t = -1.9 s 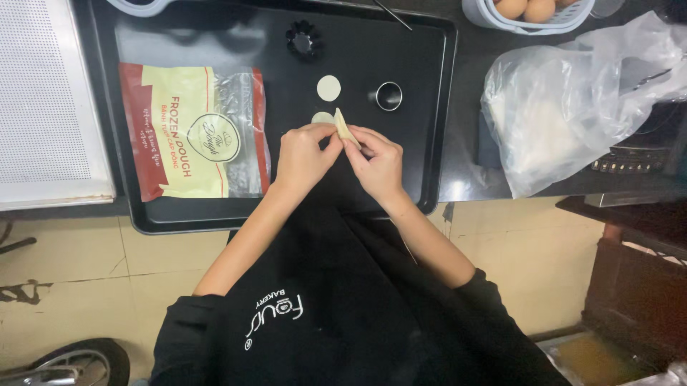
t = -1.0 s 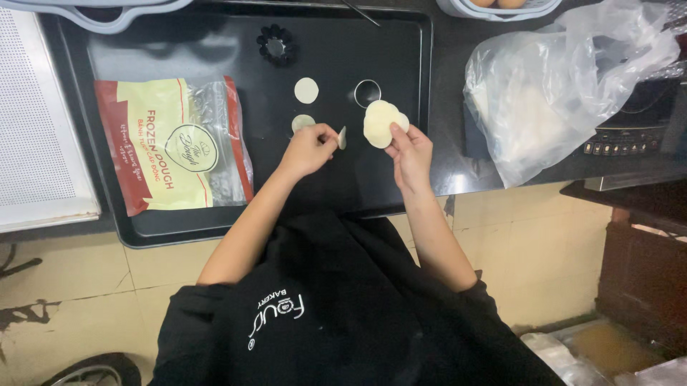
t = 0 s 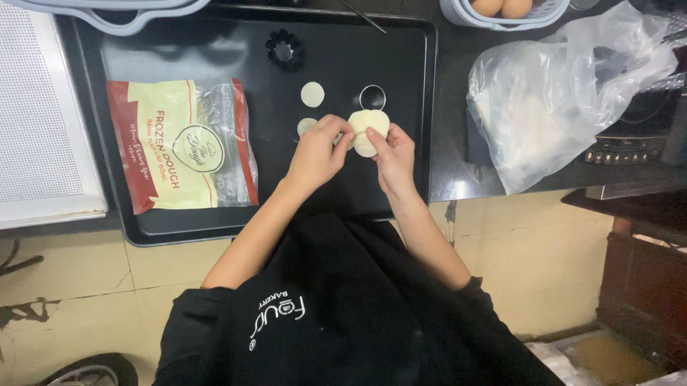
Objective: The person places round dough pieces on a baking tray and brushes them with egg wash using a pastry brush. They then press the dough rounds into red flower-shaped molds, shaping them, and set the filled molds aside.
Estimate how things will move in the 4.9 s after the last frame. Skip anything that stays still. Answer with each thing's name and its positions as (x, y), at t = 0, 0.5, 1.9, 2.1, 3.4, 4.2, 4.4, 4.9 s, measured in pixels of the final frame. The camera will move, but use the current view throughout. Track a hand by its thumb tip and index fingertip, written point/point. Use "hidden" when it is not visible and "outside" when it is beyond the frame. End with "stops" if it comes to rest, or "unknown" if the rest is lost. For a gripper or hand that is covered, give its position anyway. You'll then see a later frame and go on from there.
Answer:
stack of dough rounds: (368, 130) (369, 137) (373, 134) (368, 133) (337, 124) (318, 140) (329, 137) (329, 135)
left hand: (349, 135)/(347, 133) (271, 114)/(274, 89) (333, 110)/(331, 110) (331, 102)/(330, 96) (333, 137)/(334, 129) (310, 147)/(315, 147) (321, 147)/(326, 145) (323, 143)/(326, 141)
right hand: (371, 132)/(371, 126) (379, 138)/(374, 131) (387, 133)/(383, 125) (382, 135)/(377, 127) (343, 139)/(345, 129) (367, 134)/(373, 126) (334, 153)/(335, 138) (340, 142)/(342, 125)

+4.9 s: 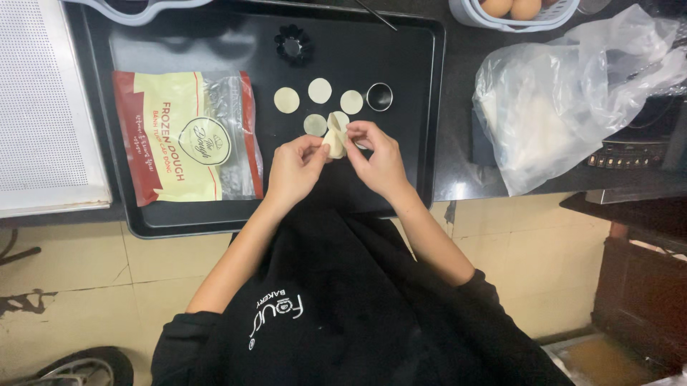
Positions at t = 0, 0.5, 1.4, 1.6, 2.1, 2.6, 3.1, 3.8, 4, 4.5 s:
stack of dough rounds: (335, 137) (313, 147) (318, 131) (316, 135) (295, 147) (299, 134) (309, 148) (305, 153) (293, 142) (304, 133)
dough round: hidden hidden hidden hidden hidden hidden hidden hidden (329, 114) (335, 74)
left hand: (329, 145)/(332, 144) (294, 145)/(300, 148) (326, 143)/(317, 138) (316, 145)/(308, 135) (291, 155)/(291, 149) (304, 147)/(305, 149) (307, 154)/(307, 158) (302, 159)/(303, 161) (291, 152)/(292, 152) (295, 139)/(294, 136)
right hand: (346, 145)/(348, 128) (350, 150)/(355, 138) (329, 144)/(332, 137) (337, 136)/(337, 134) (321, 147)/(315, 145) (312, 154)/(312, 146) (323, 164)/(328, 153) (322, 148)/(323, 147) (343, 108)/(339, 111) (314, 126)/(305, 115)

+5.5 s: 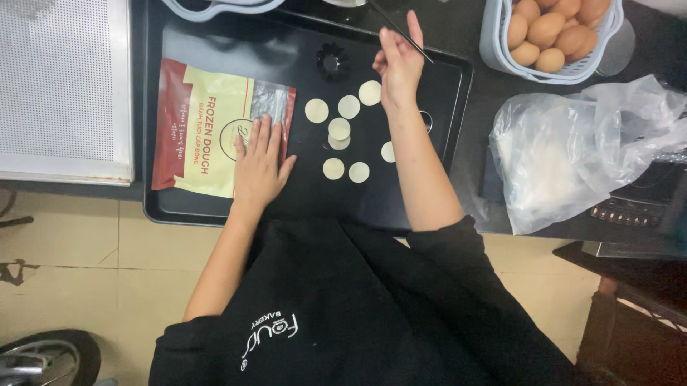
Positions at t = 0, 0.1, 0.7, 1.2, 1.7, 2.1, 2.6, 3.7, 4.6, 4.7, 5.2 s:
black-handled pastry brush: (395, 26) (399, 22) (450, 106) (437, 150) (448, 165) (435, 167) (421, 159) (479, 138) (439, 150) (455, 152) (465, 88)
dough round: (339, 129) (339, 129) (339, 129) (340, 124) (359, 134) (359, 134) (359, 134) (372, 118) (376, 132) stops
left hand: (294, 157)/(276, 121) (293, 158)/(275, 124) (308, 125)/(307, 116) (332, 131)/(330, 128) (351, 132)/(347, 131) (346, 133)/(339, 130) (349, 134)/(338, 131) (349, 135)/(351, 130) (357, 135)/(349, 132) (357, 134)/(348, 132) (345, 113)/(338, 101)
right hand: (384, 27)/(410, 4) (392, 3)/outside (475, 112)/(464, 106) (460, 155)/(455, 152) (469, 169)/(465, 166) (443, 169)/(439, 168) (429, 165)/(427, 162) (501, 151)/(499, 147) (444, 149)/(442, 149) (456, 147)/(454, 148) (474, 92)/(471, 87)

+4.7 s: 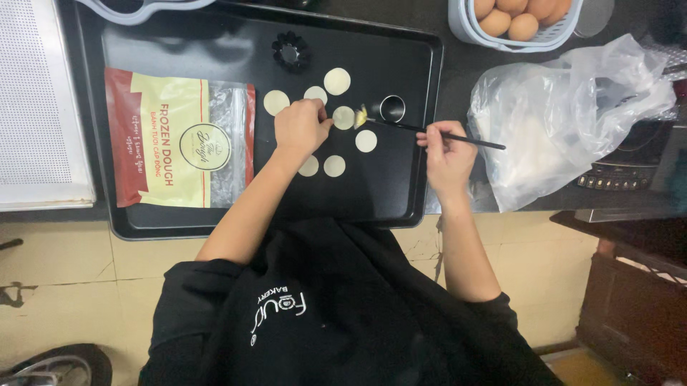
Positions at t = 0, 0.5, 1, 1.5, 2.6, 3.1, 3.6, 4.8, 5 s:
black-handled pastry brush: (429, 131) (429, 62) outside (407, 97) (410, 123) (432, 120) (391, 117) outside (440, 7)
dough round: (276, 102) (276, 102) (276, 102) (276, 102) (276, 102) (276, 102) hidden (288, 112) (291, 104)
left hand: (329, 123)/(320, 122) (313, 103)/(305, 90) (311, 104)/(309, 100) (307, 110)/(296, 105) (302, 111)/(298, 109) (305, 113)/(307, 106) (304, 104)/(297, 102) (283, 109)/(276, 103) (283, 105)/(279, 103)
right hand: (431, 126)/(429, 127) (440, 66)/(437, 61) outside (421, 89)/(414, 92) (410, 115)/(406, 116) (444, 116)/(436, 117) (395, 114)/(390, 113) outside outside

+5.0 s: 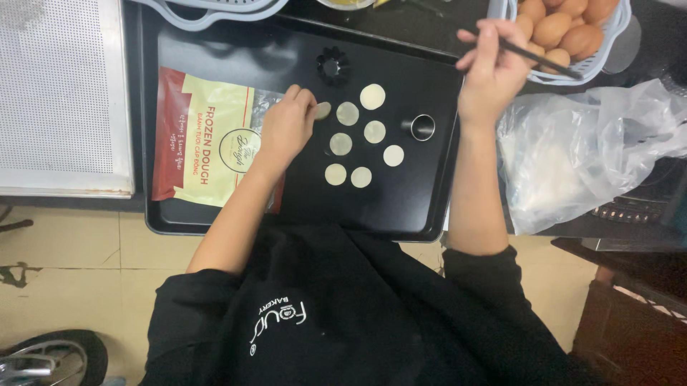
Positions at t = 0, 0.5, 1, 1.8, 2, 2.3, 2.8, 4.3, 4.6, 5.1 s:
black-handled pastry brush: (478, 33) (394, 128) (417, 130) (394, 136) (401, 134) (422, 144) (447, 150) (462, 209) (454, 214) (463, 200)
dough round: (321, 110) (318, 117) (318, 117) (325, 108) (347, 112) (360, 134) (377, 158) (367, 172) stops
left hand: (312, 110)/(309, 109) (307, 118)/(302, 116) (305, 115)/(302, 112) (321, 106)/(318, 109) (331, 114)/(332, 121) (337, 131)/(341, 138) (360, 170)/(363, 162) (374, 200)/(376, 192) (376, 195)/(372, 191) (377, 196)/(377, 186)
right hand: (489, 26)/(481, 25) (401, 128)/(394, 129) (418, 123)/(413, 125) (370, 121)/(369, 119) (373, 126)/(367, 118) (386, 140)/(381, 135) (398, 148)/(399, 143) (390, 190)/(390, 179) (388, 190)/(386, 179) (392, 188)/(391, 177)

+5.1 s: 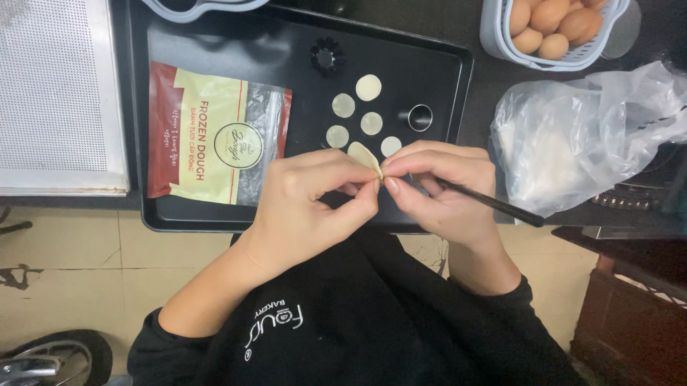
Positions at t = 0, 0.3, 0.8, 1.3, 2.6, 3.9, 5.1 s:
black-handled pastry brush: (462, 190) (458, 197) (461, 193) (491, 180) (453, 225) (445, 16) (401, 140)
dough round: (365, 159) (363, 155) (365, 158) (377, 168) (381, 170) (319, 117) (319, 117)
left hand: (374, 187)/(374, 178) (375, 186)/(374, 176) (377, 187)/(375, 180) (376, 189)/(377, 178) (383, 193)/(388, 173) (293, 129)/(288, 123) (306, 116)/(296, 118)
right hand: (388, 179)/(388, 168) (386, 175)/(385, 165) (388, 180)/(388, 167) (401, 180)/(404, 174) (391, 189)/(403, 181) (420, 1)/outside (389, 136)/(385, 134)

